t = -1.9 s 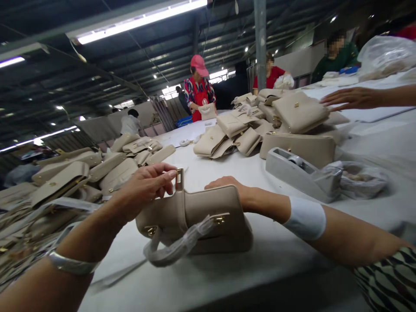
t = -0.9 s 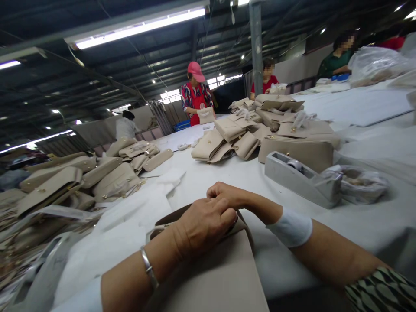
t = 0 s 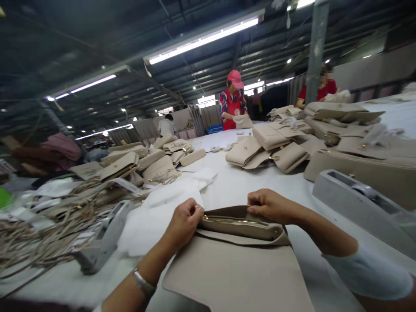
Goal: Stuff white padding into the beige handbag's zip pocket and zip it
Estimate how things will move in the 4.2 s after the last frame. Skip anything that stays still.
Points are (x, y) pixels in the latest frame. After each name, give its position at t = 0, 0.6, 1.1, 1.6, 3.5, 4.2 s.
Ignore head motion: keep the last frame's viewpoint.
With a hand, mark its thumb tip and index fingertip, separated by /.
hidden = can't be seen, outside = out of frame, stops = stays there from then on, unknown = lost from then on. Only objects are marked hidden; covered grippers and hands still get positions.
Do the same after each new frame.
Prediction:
beige handbag with zip pocket: (235, 256) (197, 247) (194, 233) (190, 225) (227, 241) (227, 241)
white padding sheet: (146, 231) (146, 231) (147, 236) (157, 221) (186, 173) (212, 207)
left hand: (204, 208)/(200, 215) (199, 212)/(205, 221) (198, 220)/(200, 227) (195, 218)/(192, 226) unknown
right hand: (251, 212)/(255, 214) (203, 202)/(206, 201) (160, 238)/(155, 207) (165, 218)/(164, 205) (195, 170)/(197, 167) (208, 193)/(210, 185)

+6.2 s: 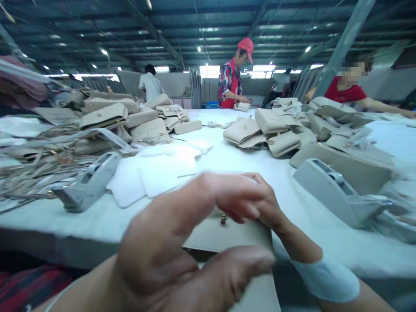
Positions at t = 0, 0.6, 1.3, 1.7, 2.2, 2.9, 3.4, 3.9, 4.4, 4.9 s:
beige handbag with zip pocket: (231, 238) (228, 231) (224, 214) (233, 203) (237, 200) (234, 202) (232, 203) (221, 207) (220, 207) (229, 204)
white padding sheet: hidden (242, 181) (263, 185) (256, 170) (258, 164) (234, 174) (225, 176) (221, 179) (222, 180) (226, 189)
left hand: (247, 246)/(248, 199) (187, 236)/(202, 222) (205, 180)/(208, 181) (206, 174)/(218, 170) (213, 175)/(217, 179) (209, 180)/(218, 188) (206, 183)/(218, 177) (208, 177)/(213, 179) (218, 171)/(213, 173) (222, 170)/(220, 174)
right hand: (239, 190)/(241, 180) (256, 179)/(255, 174) (279, 177)/(274, 171) (271, 164)/(270, 162) (269, 159)/(271, 157) (248, 182)/(239, 170) (247, 183)/(228, 183) (242, 198)/(235, 202) (244, 201)/(237, 203) (243, 195)/(226, 188)

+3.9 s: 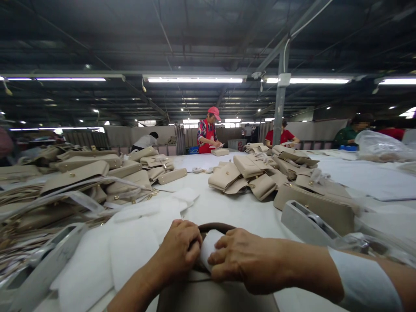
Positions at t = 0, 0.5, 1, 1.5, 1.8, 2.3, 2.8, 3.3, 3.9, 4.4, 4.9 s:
beige handbag with zip pocket: (214, 290) (214, 288) (224, 281) (227, 261) (227, 267) (223, 259) (219, 266) (221, 270) (230, 269) (224, 267) (223, 271)
white padding sheet: (211, 249) (212, 250) (218, 260) (218, 246) (219, 240) (225, 240) (222, 235) (215, 233) (210, 239) (211, 241) (208, 244)
left hand: (196, 245)/(202, 247) (207, 234)/(202, 236) (211, 231)/(210, 236) (204, 227)/(205, 231) (204, 236)/(204, 240) (207, 230)/(206, 235) (205, 227)/(205, 234) (205, 226)/(206, 232) (203, 228)/(202, 238) (204, 225)/(204, 234) (204, 226)/(204, 234)
right hand: (236, 274)/(229, 282) (239, 277)/(232, 283) (237, 265)/(217, 259) (231, 229)/(222, 225) (228, 241)/(219, 234) (237, 239)/(226, 239) (220, 240)/(226, 234) (220, 247)/(227, 248) (222, 249)/(221, 250) (227, 257)/(220, 253) (219, 262)/(218, 246)

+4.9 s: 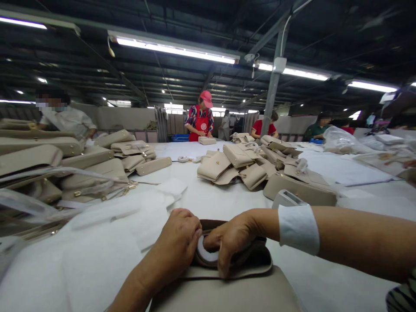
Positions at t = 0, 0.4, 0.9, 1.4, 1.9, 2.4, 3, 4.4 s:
beige handbag with zip pocket: (228, 282) (227, 273) (225, 268) (226, 267) (221, 266) (224, 260) (230, 264) (221, 253)
white padding sheet: (207, 251) (200, 241) (201, 243) (202, 246) (200, 239) (196, 232) hidden (204, 224)
left hand: (200, 228)/(199, 237) (197, 226)/(196, 235) (183, 238)/(195, 240) (183, 240)/(198, 227) (178, 239)/(193, 221) (180, 236)/(190, 221) (188, 241)/(193, 229) (189, 231)/(191, 232)
right hand: (223, 273)/(219, 253) (213, 251)/(214, 246) (221, 248)/(213, 248) (222, 253)/(213, 250) (220, 245)/(209, 246) (206, 236)/(205, 240) (195, 243)/(201, 243) (229, 223)/(226, 217)

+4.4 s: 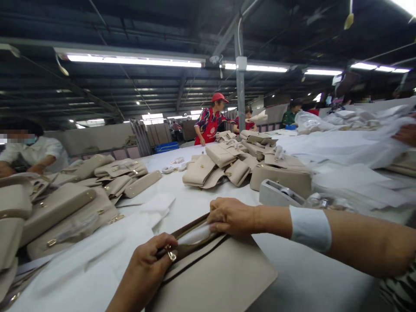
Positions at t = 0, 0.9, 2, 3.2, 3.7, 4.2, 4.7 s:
beige handbag with zip pocket: (211, 264) (232, 256) (229, 253) (209, 265) (207, 262) (210, 260) (209, 270)
left hand: (176, 249)/(178, 250) (222, 224)/(223, 235) (221, 223)/(222, 229) (173, 253)/(181, 248) (183, 245)/(185, 246) (182, 243)/(182, 245) (182, 247)/(185, 244)
right hand: (216, 230)/(213, 224) (240, 222)/(238, 225) (235, 217)/(239, 221) (203, 235)/(206, 240) (203, 233)/(201, 237) (180, 240)/(180, 237) (187, 239)/(190, 238)

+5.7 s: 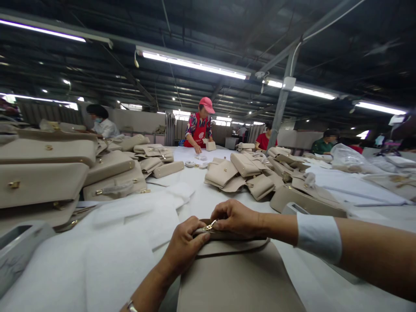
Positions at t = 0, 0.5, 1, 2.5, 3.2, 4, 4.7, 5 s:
beige handbag with zip pocket: (235, 264) (234, 263) (233, 263) (237, 266) (237, 269) (233, 263) (235, 261) (244, 255)
left hand: (209, 234)/(210, 234) (208, 233)/(208, 233) (210, 233)/(210, 233) (214, 238)/(214, 242) (214, 235)/(214, 236) (211, 237)/(213, 238) (210, 239)/(211, 241) (215, 236)/(220, 225)
right hand: (215, 228)/(211, 224) (212, 227)/(206, 225) (216, 226)/(215, 229) (234, 239)/(231, 229) (225, 242)/(212, 235) (228, 242)/(221, 242) (263, 248)/(257, 252) (257, 245)/(254, 246)

